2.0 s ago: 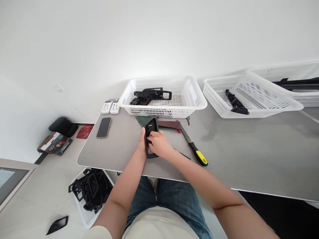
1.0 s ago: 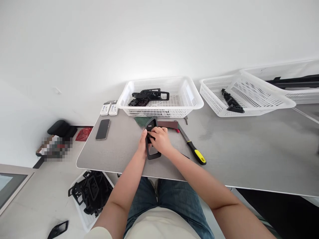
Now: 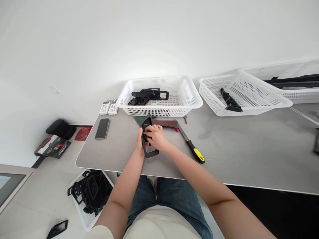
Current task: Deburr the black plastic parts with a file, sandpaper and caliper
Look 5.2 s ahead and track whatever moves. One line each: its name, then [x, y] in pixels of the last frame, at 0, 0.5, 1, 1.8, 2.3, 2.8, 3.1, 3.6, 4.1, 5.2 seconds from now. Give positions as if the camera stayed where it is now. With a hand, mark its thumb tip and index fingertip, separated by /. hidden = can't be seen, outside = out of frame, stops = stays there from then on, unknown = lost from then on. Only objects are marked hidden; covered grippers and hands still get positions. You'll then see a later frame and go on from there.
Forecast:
dark wiping cloth: [147, 136] [153, 127] [157, 135] [159, 146] [169, 130] [168, 144] [160, 127] [164, 125] [151, 133] [146, 131]
left hand: [141, 128]/[148, 128] [142, 128]/[151, 129] [139, 127]/[149, 130] [137, 128]/[137, 124] [146, 128]/[148, 130] [146, 130]/[147, 131] [152, 135]/[153, 135] [148, 131]/[149, 133] [148, 132]/[149, 133] [133, 129]/[148, 133]
right hand: [147, 136]/[142, 138] [153, 127]/[147, 125] [159, 141]/[150, 141] [155, 145]/[153, 139] [166, 127]/[166, 127] [163, 137]/[160, 135] [159, 127]/[153, 126] [164, 130]/[158, 127] [155, 138]/[148, 138] [148, 139]/[146, 142]

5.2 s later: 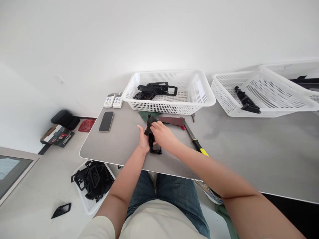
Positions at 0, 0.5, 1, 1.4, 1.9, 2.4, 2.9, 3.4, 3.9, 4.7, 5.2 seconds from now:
black plastic handle bezel: [153, 137] [148, 132] [145, 133] [143, 133] [141, 132] [147, 134] [151, 138] [152, 142] [153, 142] [157, 140] [162, 135]
dark wiping cloth: [151, 126] [150, 142] [169, 143] [161, 149] [158, 147] [182, 126] stops
black caliper: [174, 145] [174, 145] [174, 145] [174, 145] [174, 145] [165, 138] [171, 128] [174, 130] [173, 132] [178, 128] [176, 128]
left hand: [137, 123]/[152, 128] [145, 124]/[146, 127] [138, 124]/[142, 124] [134, 126]/[138, 125] [132, 127]/[136, 126] [136, 123]/[144, 124] [148, 124]/[153, 127] [150, 126]/[153, 131] [153, 128]/[156, 131] [153, 127]/[155, 130] [157, 134]/[158, 131]
right hand: [153, 134]/[149, 137] [154, 144]/[146, 143] [169, 137]/[162, 136] [164, 150]/[157, 145] [164, 150]/[156, 148] [169, 143]/[165, 138] [170, 129]/[169, 125] [173, 134]/[172, 125] [172, 137]/[169, 129] [176, 132]/[174, 126] [174, 131]/[172, 126]

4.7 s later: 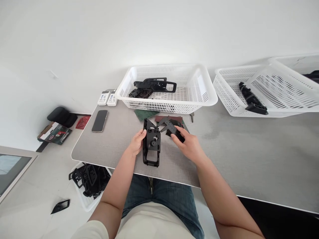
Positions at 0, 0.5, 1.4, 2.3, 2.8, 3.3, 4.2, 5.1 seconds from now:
black plastic handle bezel: [152, 143] [157, 138] [160, 140] [148, 149] [148, 148] [156, 144] [158, 138] [145, 126]
black caliper: [174, 130] [172, 130] [172, 132] [169, 136] [169, 136] [180, 126] [168, 130] [166, 133]
left hand: [147, 129]/[150, 132] [151, 137]/[153, 133] [153, 139]/[154, 135] [151, 135]/[155, 134] [151, 135]/[155, 134] [150, 134]/[152, 130] [153, 133]/[153, 131] [139, 126]/[137, 125]
right hand: [172, 135]/[171, 127] [170, 134]/[169, 127] [169, 135]/[168, 130] [167, 139]/[164, 131] [168, 139]/[165, 132] [177, 130]/[177, 124] [166, 130]/[164, 127] [164, 136]/[163, 131]

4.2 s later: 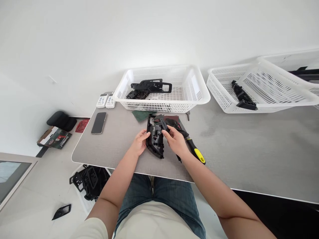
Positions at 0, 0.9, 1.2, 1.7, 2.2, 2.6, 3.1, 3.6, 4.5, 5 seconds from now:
black plastic handle bezel: [156, 137] [143, 126] [142, 126] [140, 128] [142, 129] [145, 133] [145, 134] [145, 133] [151, 122] [93, 169]
dark wiping cloth: [178, 128] [178, 128] [178, 128] [173, 125] [168, 129] stops
black caliper: [165, 129] [163, 132] [162, 131] [150, 146] stops
small red stamp: hidden hidden hidden hidden hidden [178, 122] [155, 133] [155, 134] [191, 127] [191, 127]
left hand: [151, 133]/[150, 131] [137, 127]/[135, 126] [137, 127]/[135, 125] [132, 127]/[133, 125] [135, 125]/[136, 125] [141, 126]/[140, 129] [143, 127]/[141, 128] [151, 131]/[145, 128] [159, 131]/[152, 123] [94, 170]/[93, 166]
right hand: [163, 130]/[162, 126] [161, 135]/[160, 131] [161, 135]/[160, 131] [180, 126]/[175, 124] [177, 125]/[174, 125] [180, 122]/[179, 122] [153, 133]/[151, 134] [153, 134]/[150, 134] [150, 131]/[154, 120] [92, 172]/[92, 167]

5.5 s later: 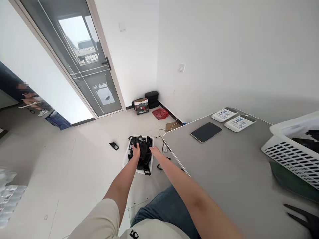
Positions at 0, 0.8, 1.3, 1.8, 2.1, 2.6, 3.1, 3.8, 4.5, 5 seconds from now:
left hand: [138, 144]/[135, 143] [214, 136]/[202, 126] [221, 134]/[207, 123] [260, 182]/[268, 183] [252, 179]/[260, 181] [249, 178]/[256, 181] [249, 178]/[254, 182] [251, 175]/[257, 178] outside outside
right hand: [147, 143]/[147, 141] [238, 170]/[230, 166] [256, 181]/[246, 177] [267, 197]/[257, 189] [267, 200]/[257, 192] [259, 195]/[251, 188] [259, 195]/[250, 188] [298, 204]/[285, 193] outside outside

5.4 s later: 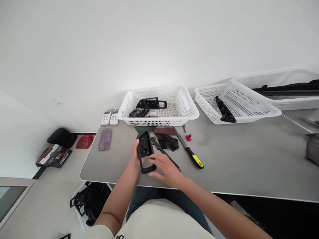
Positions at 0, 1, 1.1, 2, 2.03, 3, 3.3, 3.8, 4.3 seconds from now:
black caliper: [164, 153] [154, 145] [154, 144] [158, 148] stops
black plastic handle bezel: [145, 123] [143, 146] [143, 146] [145, 146] [145, 145] [144, 147] stops
right hand: [151, 171]/[149, 162] [158, 146]/[161, 152] [156, 146]/[159, 150] [158, 150]/[157, 147] [159, 150]/[158, 146] [161, 149]/[160, 145] [160, 149]/[158, 146] stops

